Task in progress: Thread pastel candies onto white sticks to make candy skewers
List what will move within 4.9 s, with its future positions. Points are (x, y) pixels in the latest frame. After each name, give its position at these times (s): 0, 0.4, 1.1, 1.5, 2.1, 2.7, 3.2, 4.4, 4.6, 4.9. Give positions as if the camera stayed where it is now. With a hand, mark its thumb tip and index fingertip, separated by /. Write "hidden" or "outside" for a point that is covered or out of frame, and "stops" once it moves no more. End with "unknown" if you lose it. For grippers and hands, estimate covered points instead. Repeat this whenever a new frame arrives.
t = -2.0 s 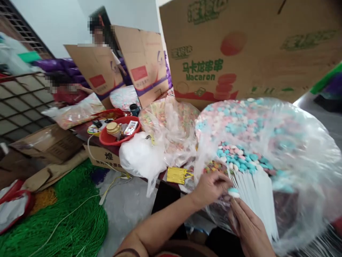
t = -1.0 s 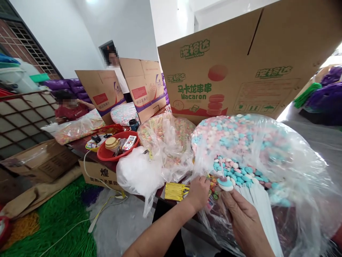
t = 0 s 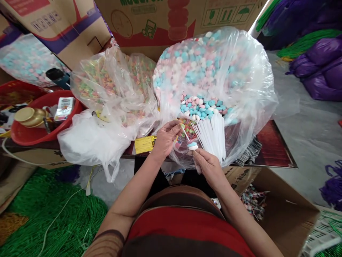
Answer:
candy skewer on white stick: (192, 146) (193, 147) (189, 144) (193, 142) (218, 137) (221, 137) (211, 117) (201, 144) (198, 143) (198, 145)
white and blue macaron candy: hidden hidden hidden hidden hidden hidden (199, 124) (188, 125) stops
left hand: (182, 124)/(180, 122) (182, 127)/(182, 124) (185, 126)/(176, 115) (192, 129)/(188, 125) (196, 114)/(198, 112) (193, 113)/(195, 115) (196, 123)/(199, 121) (190, 122)/(185, 122) (190, 122)/(187, 122) (192, 127)/(186, 124)
right hand: (192, 150)/(187, 156) (193, 152)/(188, 158) (187, 149)/(183, 155) (192, 146)/(189, 150) (214, 141)/(209, 142) (215, 140)/(210, 140) (204, 119)/(203, 123) (202, 149)/(194, 151) (198, 151)/(191, 153) (199, 152)/(192, 156)

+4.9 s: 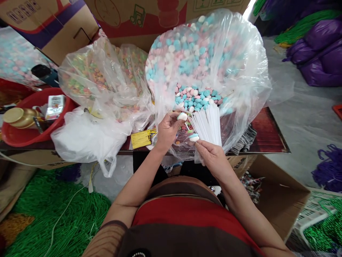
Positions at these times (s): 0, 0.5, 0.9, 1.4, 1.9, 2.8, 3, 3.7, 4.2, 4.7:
candy skewer on white stick: (193, 136) (191, 134) (189, 131) (195, 127) (205, 128) (208, 126) (208, 125) (192, 133) (193, 133) (192, 135)
white and blue macaron candy: (182, 117) (188, 124) (186, 124) (192, 121) (203, 122) (207, 119) (207, 120) (189, 128) (190, 128) (188, 131)
left hand: (186, 118)/(180, 116) (188, 124)/(188, 123) (180, 116)/(186, 115) (182, 113)/(189, 112) (177, 142)/(177, 143) (183, 120)/(184, 122) (182, 122)/(183, 123) (182, 115)/(180, 117) (184, 122)/(183, 121) (181, 120)/(179, 120)
right hand: (193, 143)/(188, 148) (191, 139)/(185, 146) (189, 136)/(186, 143) (198, 134)/(198, 139) (206, 135)/(205, 140) (206, 136)/(208, 137) (206, 136)/(208, 138) (197, 143)/(191, 142) (197, 142)/(192, 143) (195, 145)/(190, 145)

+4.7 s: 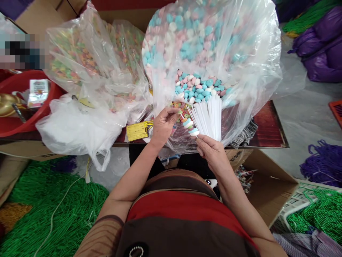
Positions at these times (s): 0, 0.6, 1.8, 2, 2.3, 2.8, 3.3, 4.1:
candy skewer on white stick: (191, 128) (191, 127) (224, 108) (213, 99) (211, 102) (202, 104) (201, 108) (188, 128)
white and blue macaron candy: (188, 124) (187, 122) (219, 104) (209, 95) (210, 96) (200, 100) (200, 103) (187, 125)
blue and white macaron candy: hidden hidden (180, 89) (188, 101) (185, 111) (190, 117) (184, 115) (177, 110)
left hand: (181, 112)/(179, 112) (188, 109)/(184, 113) (183, 94)/(182, 89) (194, 101)/(187, 99) (191, 110)/(187, 110) (196, 118)/(193, 114) (187, 113)/(183, 112) (180, 108)/(174, 109)
right hand: (194, 138)/(189, 139) (192, 136)/(189, 137) (210, 122)/(211, 125) (201, 113)/(203, 116) (197, 112)/(199, 117) (196, 115)/(194, 123) (199, 119)/(194, 126) (192, 139)/(187, 145)

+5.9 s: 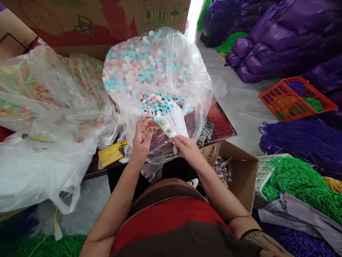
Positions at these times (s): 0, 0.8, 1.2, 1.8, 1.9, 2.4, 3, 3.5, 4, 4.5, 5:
candy skewer on white stick: (166, 127) (192, 107) stops
candy skewer on white stick: hidden hidden hidden hidden hidden (185, 122) (171, 121) (167, 126) (163, 133) (158, 133) (170, 124)
blue and white macaron candy: (159, 119) (191, 101) hidden hidden hidden hidden hidden hidden hidden hidden hidden
blue and pink macaron candy: hidden hidden hidden hidden hidden hidden (157, 125) (156, 128) (150, 131) (147, 131) (136, 129)
right hand: (173, 136)/(170, 142) (191, 122)/(191, 117) (183, 122)/(183, 124) (188, 113)/(184, 111) (184, 116)/(182, 116) (183, 124)/(180, 124) (159, 124)/(161, 126) (156, 129)/(159, 132) (162, 127)/(156, 133) (157, 130)/(154, 134) (171, 118)/(173, 120)

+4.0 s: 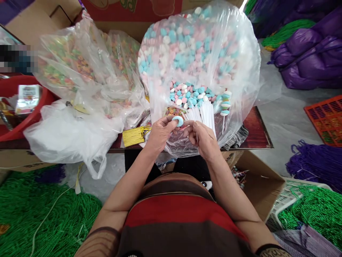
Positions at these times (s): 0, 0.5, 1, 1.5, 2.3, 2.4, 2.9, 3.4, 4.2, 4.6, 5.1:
candy skewer on white stick: (191, 126) (188, 125) (203, 118) (195, 136) (178, 132) (180, 132) (180, 133) (180, 132) (198, 129) (198, 130) (194, 130)
blue and pink macaron candy: (178, 121) (175, 120) (166, 116) (159, 114) (169, 117) (169, 118) (170, 118) (175, 122) (198, 128) (198, 129) (194, 130)
left hand: (180, 120)/(179, 120) (177, 118)/(175, 117) (166, 113)/(168, 116) (160, 108)/(160, 116) (172, 116)/(169, 116) (172, 116)/(169, 116) (173, 119)/(169, 117) (176, 124)/(173, 120) (173, 121)/(176, 122) (173, 124)/(174, 123) (171, 123)/(172, 121)
right hand: (193, 120)/(182, 124) (188, 121)/(182, 125) (209, 111)/(207, 114) (196, 135)/(194, 134) (179, 138)/(172, 131) (180, 137)/(173, 130) (181, 137)/(174, 132) (180, 135)/(174, 131) (196, 131)/(193, 135) (197, 132)/(193, 137) (193, 133)/(189, 139)

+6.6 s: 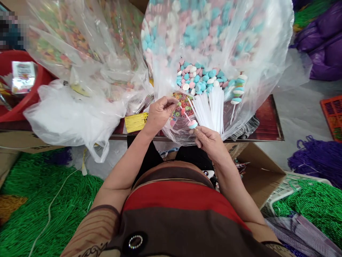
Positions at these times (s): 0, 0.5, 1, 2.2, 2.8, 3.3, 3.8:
candy skewer on white stick: (192, 125) (190, 122) (198, 120) (218, 105) (213, 103) (199, 84) (203, 87)
blue and pink macaron candy: (192, 125) (190, 122) (198, 121) (218, 106) (212, 105) (198, 85) (202, 87)
pink and white macaron candy: hidden hidden hidden hidden (185, 88) (187, 93) (191, 98)
red ring candy: (183, 111) (185, 111) (197, 118) (219, 100) (213, 99) hidden hidden
green ring candy: (178, 104) (182, 105) (196, 116) (219, 97) (214, 95) hidden hidden
left hand: (181, 104)/(178, 104) (179, 99)/(181, 98) (197, 109)/(197, 114) (186, 81)/(188, 83) (184, 88)/(186, 87) (189, 91)/(185, 93) unknown
right hand: (192, 128)/(187, 134) (190, 126)/(186, 133) (198, 121)/(192, 129) (212, 107)/(208, 113) (207, 106)/(206, 116) (191, 91)/(189, 93) (191, 94)/(194, 100)

